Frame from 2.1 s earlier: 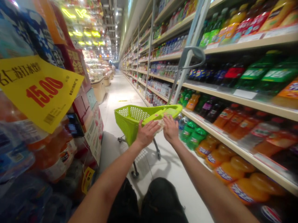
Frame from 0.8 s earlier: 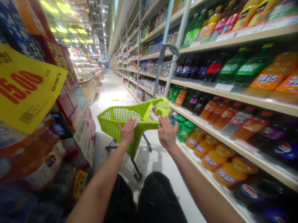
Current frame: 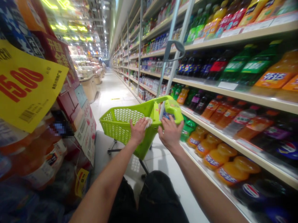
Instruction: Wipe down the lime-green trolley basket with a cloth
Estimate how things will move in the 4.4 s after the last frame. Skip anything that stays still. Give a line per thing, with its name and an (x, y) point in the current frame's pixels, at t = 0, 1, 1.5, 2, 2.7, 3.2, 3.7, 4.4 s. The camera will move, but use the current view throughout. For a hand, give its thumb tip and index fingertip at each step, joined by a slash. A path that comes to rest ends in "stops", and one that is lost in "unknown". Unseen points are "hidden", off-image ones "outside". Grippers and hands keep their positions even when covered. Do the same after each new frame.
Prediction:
lime-green shopping trolley: (136, 125) (142, 128) (142, 127) (142, 128) (154, 129) (156, 128) stops
small white cloth: (147, 122) (144, 127) (134, 129) (126, 128) (122, 132) (119, 131) (121, 132) (129, 132)
left hand: (144, 128)/(148, 121) (140, 131)/(144, 125) (131, 133)/(134, 127) (124, 134)/(128, 128) (117, 137)/(121, 131) (116, 137)/(119, 130) (119, 135)/(122, 129) (127, 136)/(131, 129)
right hand: (160, 126)/(159, 119) (151, 132)/(150, 126) (147, 135)/(146, 129) (145, 136)/(143, 129) (139, 138)/(138, 130) unknown

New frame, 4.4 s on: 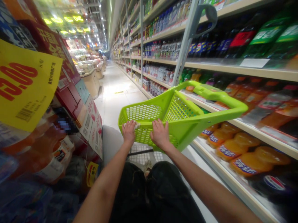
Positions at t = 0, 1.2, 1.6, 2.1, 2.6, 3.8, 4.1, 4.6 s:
lime-green shopping trolley: (165, 121) (164, 120) (162, 119) (159, 118) (152, 119) (149, 119) (148, 118) (151, 119)
small white cloth: (135, 126) (152, 124) (154, 123) (152, 123) (157, 119) (185, 114) (208, 106) (167, 120)
left hand: (132, 129)/(136, 122) (146, 129)/(151, 123) (150, 128)/(155, 122) (152, 128)/(150, 118) (144, 133)/(142, 120) (142, 131)/(142, 120) (141, 131)/(141, 119) (146, 128)/(144, 118)
right hand: (152, 131)/(153, 122) (162, 129)/(162, 120) (168, 127)/(167, 118) (152, 126)/(153, 118) (157, 122)/(155, 119) (192, 118)/(183, 109) (210, 112)/(205, 101) (168, 120)/(165, 113)

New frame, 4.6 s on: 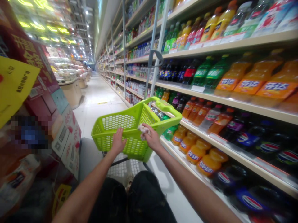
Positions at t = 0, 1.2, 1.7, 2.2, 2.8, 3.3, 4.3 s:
small white cloth: (143, 130) (105, 150) (95, 152) (99, 152) (94, 142) (99, 148) (105, 136)
left hand: (126, 138)/(125, 128) (109, 151)/(109, 147) (99, 156)/(103, 152) (99, 156)/(102, 151) (92, 157)/(95, 154) (94, 163)/(94, 154) (100, 158)/(99, 146)
right hand: (144, 130)/(141, 124) (109, 156)/(110, 139) (93, 162)/(93, 149) (102, 156)/(97, 149) (96, 148)/(90, 145) (98, 154)/(95, 153) (106, 144)/(100, 140)

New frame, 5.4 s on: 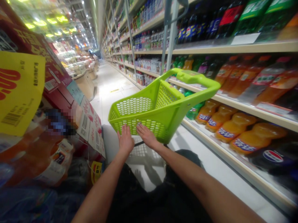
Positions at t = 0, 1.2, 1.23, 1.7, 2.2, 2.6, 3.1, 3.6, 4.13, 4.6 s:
small white cloth: (139, 126) (156, 121) (156, 121) (162, 116) (172, 110) (189, 104) (178, 119) (223, 89) (182, 113) (173, 106)
left hand: (130, 139)/(128, 126) (145, 136)/(143, 123) (145, 136)/(143, 123) (153, 132)/(152, 118) (162, 129)/(162, 115) (164, 129)/(165, 114) (166, 131)/(167, 117) (169, 127)/(171, 112) (164, 129)/(166, 115) (160, 127)/(160, 114)
right hand: (140, 132)/(135, 130) (158, 129)/(151, 124) (159, 130)/(152, 125) (165, 125)/(158, 119) (173, 118)/(167, 111) (191, 114)/(188, 103) (180, 128)/(173, 120) (217, 101)/(220, 86) (183, 123)/(177, 115) (174, 116)/(168, 108)

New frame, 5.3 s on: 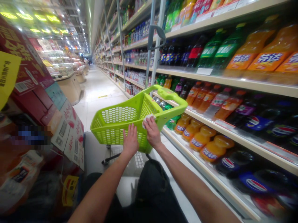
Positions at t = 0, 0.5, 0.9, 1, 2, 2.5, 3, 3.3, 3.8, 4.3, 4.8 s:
small white cloth: (148, 120) (139, 131) (132, 125) (129, 128) (116, 137) (108, 129) (96, 129) (98, 136) (104, 128) (112, 134) (120, 135)
left hand: (135, 140)/(136, 127) (129, 143)/(130, 131) (121, 142)/(121, 130) (120, 144)/(120, 131) (108, 149)/(108, 137) (102, 151)/(100, 138) (92, 150)/(88, 138) (92, 152)/(90, 140) (97, 148)/(95, 136) (105, 147)/(103, 134) (113, 146)/(113, 133)
right hand: (149, 128)/(143, 121) (140, 140)/(134, 137) (132, 133)/(126, 129) (129, 137)/(123, 134) (116, 145)/(111, 143) (107, 139)/(101, 137) (98, 139)/(91, 137) (99, 144)/(95, 143) (105, 137)/(99, 135) (115, 141)/(109, 139) (122, 143)/(117, 142)

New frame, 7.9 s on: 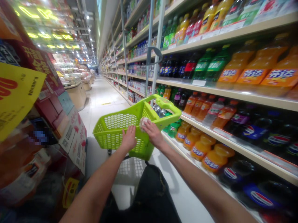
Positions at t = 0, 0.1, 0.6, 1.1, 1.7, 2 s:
lime-green shopping trolley: (132, 128) (133, 128) (134, 133) (135, 137) (138, 138) (136, 135)
small white cloth: (144, 124) (150, 121) (154, 125) (143, 132) (138, 132) (132, 134)
left hand: (134, 139)/(134, 126) (131, 139)/(132, 127) (126, 148)/(126, 133) (114, 160)/(116, 142) (107, 162)/(105, 145) (109, 161)/(107, 144)
right hand: (149, 130)/(142, 126) (153, 127)/(147, 122) (158, 125)/(154, 121) (146, 133)/(142, 129) (140, 136)/(136, 131) (135, 137)/(129, 132)

